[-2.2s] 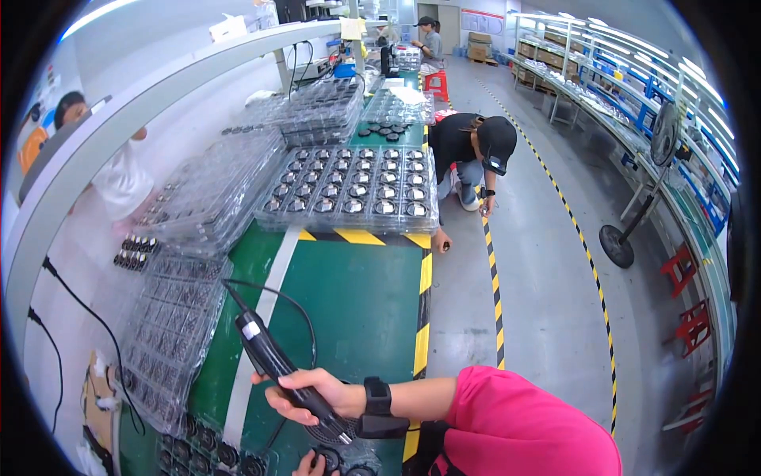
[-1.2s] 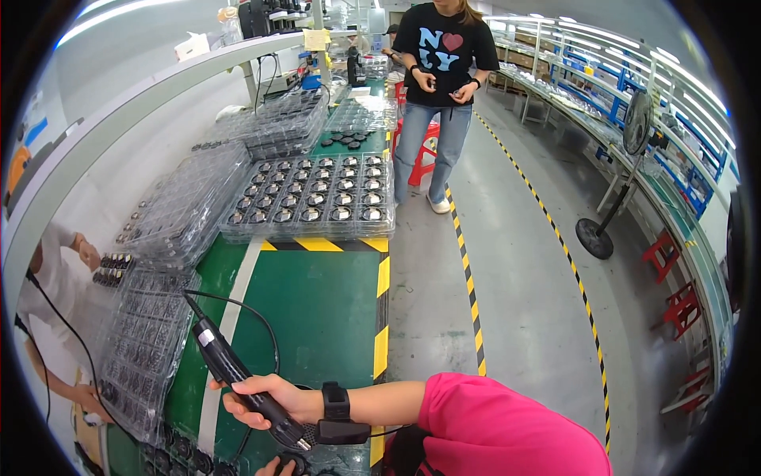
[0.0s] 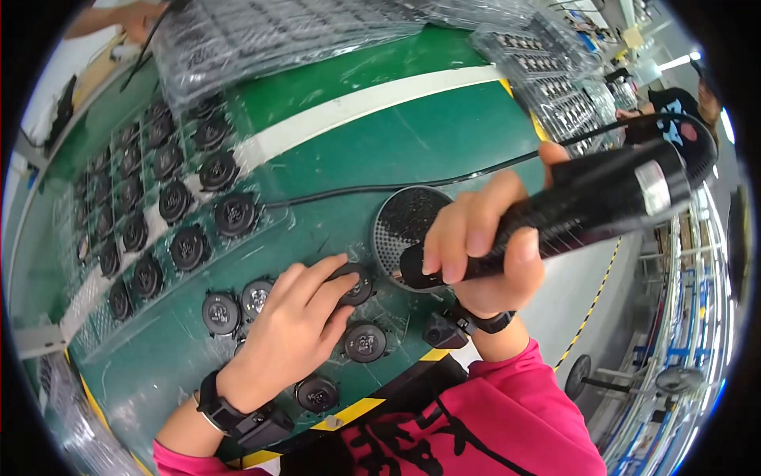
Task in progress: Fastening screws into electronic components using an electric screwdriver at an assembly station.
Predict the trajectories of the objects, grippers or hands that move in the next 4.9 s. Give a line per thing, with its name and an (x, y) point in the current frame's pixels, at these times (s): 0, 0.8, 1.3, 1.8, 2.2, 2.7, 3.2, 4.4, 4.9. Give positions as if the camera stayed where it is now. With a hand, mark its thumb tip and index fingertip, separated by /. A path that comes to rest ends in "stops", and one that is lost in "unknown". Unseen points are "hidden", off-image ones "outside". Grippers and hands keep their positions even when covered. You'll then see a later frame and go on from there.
black electric screwdriver: (559, 212) (525, 225) (544, 211) (533, 203) (525, 205) (514, 212) (481, 248) hidden hidden
round black smartwatch case: (365, 343) (365, 343) (366, 310) (355, 302) (359, 295) (365, 292) (362, 285) (348, 286) (347, 288)
round black smartwatch case: (352, 283) (327, 247) stops
left hand: (341, 311)/(351, 277) (361, 325)/(369, 284) (366, 344)/(377, 302) (354, 337)/(368, 311) (355, 340)/(368, 294) (350, 326)/(357, 285) (357, 322)/(369, 288) (359, 324)/(369, 294) (357, 323)/(368, 286)
right hand: (537, 237)/(533, 114) (533, 233)/(529, 117) (568, 207)/(565, 109) (497, 201)/(530, 101) (485, 205)/(521, 104) (512, 219)/(536, 106) (517, 257)/(523, 107) unknown

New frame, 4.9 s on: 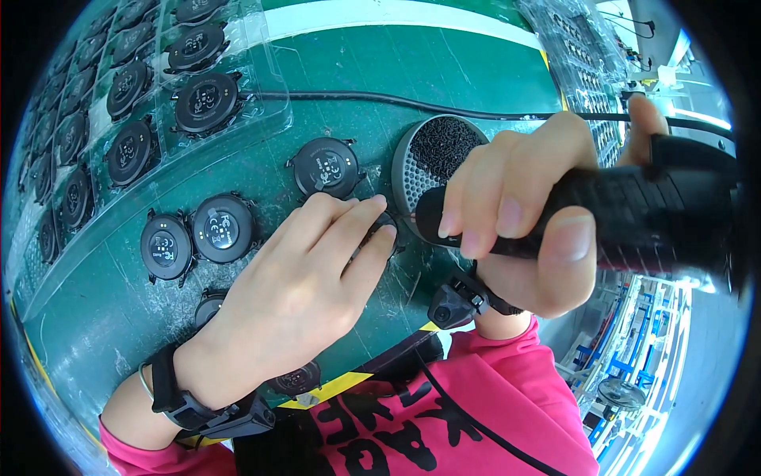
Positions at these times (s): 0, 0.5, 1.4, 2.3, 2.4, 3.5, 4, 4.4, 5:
black electric screwdriver: hidden (580, 241) (581, 246) (631, 198) (629, 193) (631, 201) (575, 157) (525, 140) (646, 187)
round black smartwatch case: (373, 234) (358, 228) (360, 227) hidden hidden (393, 301) (393, 301) (391, 282) (389, 244)
left hand: (349, 279)/(373, 232) (353, 279)/(383, 232) (352, 278)/(381, 232) (359, 268)/(379, 247) (359, 274)/(374, 254) (435, 370)/(443, 357) (458, 362)/(455, 346) (344, 305)/(373, 276) (337, 291)/(369, 255)

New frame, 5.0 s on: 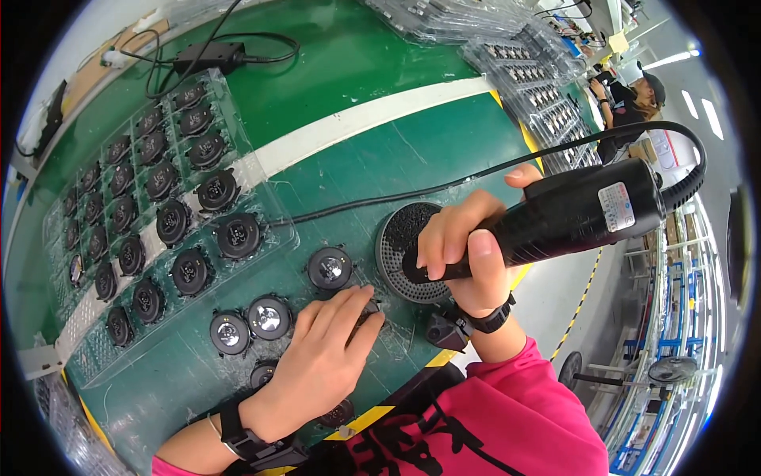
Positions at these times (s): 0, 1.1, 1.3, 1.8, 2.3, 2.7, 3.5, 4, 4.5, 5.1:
black electric screwdriver: (547, 221) (533, 257) (520, 263) (489, 305) (530, 244) (525, 233) (511, 264) (499, 290) (490, 297) (497, 272)
round black smartwatch case: (363, 315) (361, 305) (360, 307) (349, 309) (360, 308) (374, 304) (367, 303) (356, 308) (347, 313) (345, 317)
left hand: (356, 349)/(373, 319) (359, 347)/(375, 310) (352, 347)/(379, 311) (362, 347)/(373, 309) (357, 345)/(379, 310) (355, 347)/(373, 307) (361, 343)/(373, 301) (367, 341)/(371, 300) (369, 341)/(371, 301) (371, 341)/(380, 301)
right hand: (481, 232)/(512, 156) (504, 277)/(527, 177) (476, 290)/(506, 181) (404, 345)/(463, 257) (505, 248)/(536, 152) (467, 243)/(505, 147) (472, 288)/(510, 178) (425, 331)/(477, 246) (432, 325)/(485, 198) (487, 283)/(515, 165)

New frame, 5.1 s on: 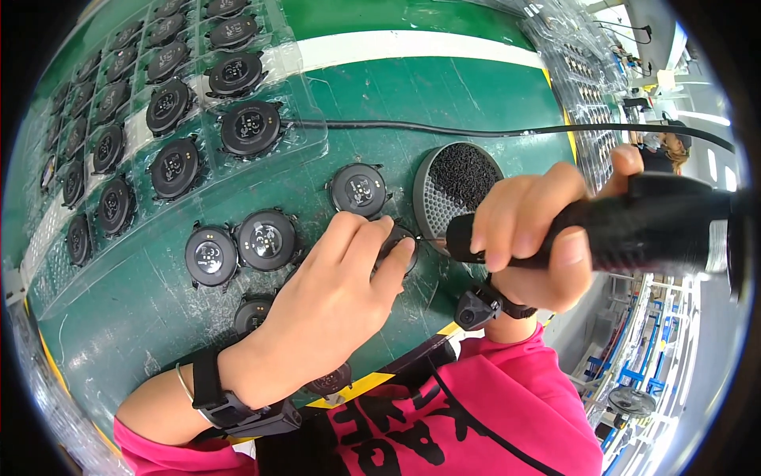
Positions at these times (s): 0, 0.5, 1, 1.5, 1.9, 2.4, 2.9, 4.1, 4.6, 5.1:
black electric screwdriver: (594, 232) (583, 169) (552, 233) (544, 238) (560, 262) (582, 260) (584, 231) (584, 247) (591, 229) (580, 173)
left hand: (382, 292)/(407, 245) (372, 285)/(406, 241) (367, 283)/(401, 242) (369, 283)/(406, 240) (379, 284)/(409, 242) (377, 283)/(406, 239) (379, 290)/(405, 261) (389, 289)/(394, 280) (408, 347)/(443, 321) (351, 292)/(390, 252)
right hand: (584, 242)/(631, 126) (578, 154)/(585, 83) (602, 239)/(613, 99) (605, 257)/(629, 107) (640, 369)/(664, 239) (688, 374)/(657, 288) (705, 289)/(696, 189) (679, 329)/(710, 198) (658, 318)/(708, 154) (504, 241)/(538, 71)

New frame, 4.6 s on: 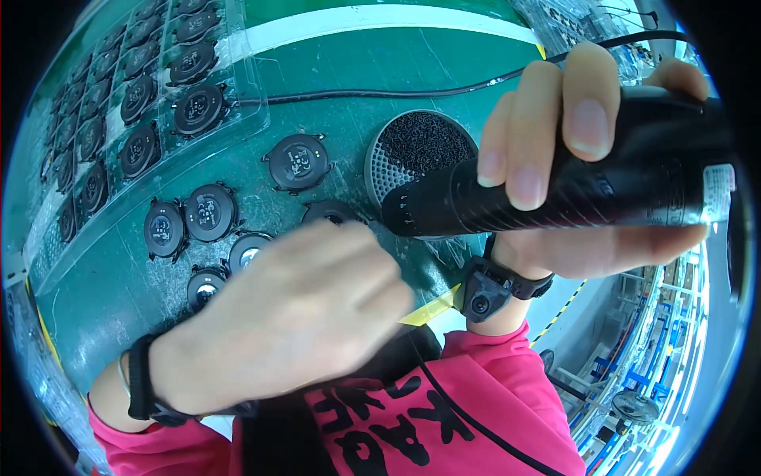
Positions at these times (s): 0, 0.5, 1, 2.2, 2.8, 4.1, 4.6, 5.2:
black electric screwdriver: (565, 178) (534, 98) (551, 161) (521, 186) (466, 196) (512, 266) (452, 240) (476, 251)
round black smartwatch case: (332, 221) (351, 235) (348, 241) (361, 235) (355, 232) (334, 223) (332, 244) (347, 248)
left hand: (360, 336)/(401, 309) (311, 274)/(350, 231) (327, 285)/(347, 241) (334, 277)/(365, 231) (336, 274)/(361, 231) (352, 249)/(351, 229) (342, 266)/(337, 245) (336, 274)/(347, 248)

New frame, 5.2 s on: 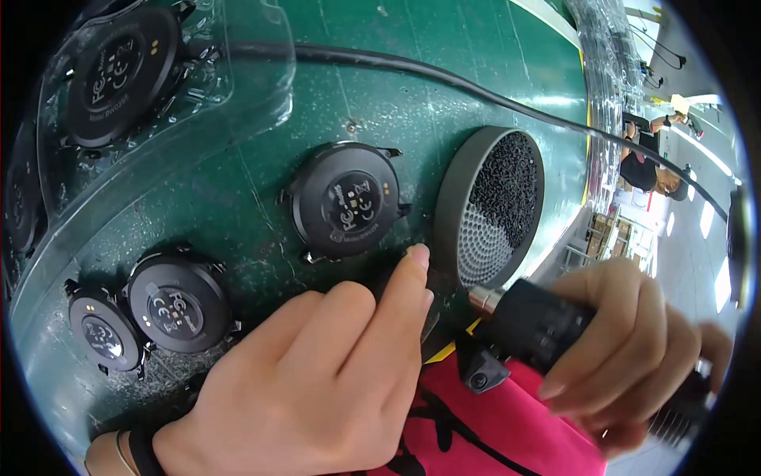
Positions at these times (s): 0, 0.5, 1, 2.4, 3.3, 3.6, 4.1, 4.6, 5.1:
black electric screwdriver: (589, 355) (632, 273) (680, 245) (685, 271) (689, 291) (682, 290) (693, 304) (671, 331) (642, 341)
round black smartwatch case: (398, 297) (415, 304) (404, 286) (287, 366) (269, 315) stops
round black smartwatch case: (180, 303) (180, 303) (180, 303) (172, 261) (378, 291) (383, 294) (382, 291) (396, 280) (403, 278)
left hand: (378, 329)/(395, 295) (359, 344)/(457, 259) (370, 326)/(402, 268) (266, 382)/(290, 326) (355, 343)/(401, 290) (361, 345)/(402, 289) (359, 343)/(401, 290) (365, 336)/(412, 285) (365, 338)/(413, 288)
right hand: outside/(658, 425) (711, 313)/(720, 244) (686, 251)/(700, 164) (695, 284)/(708, 188) unknown

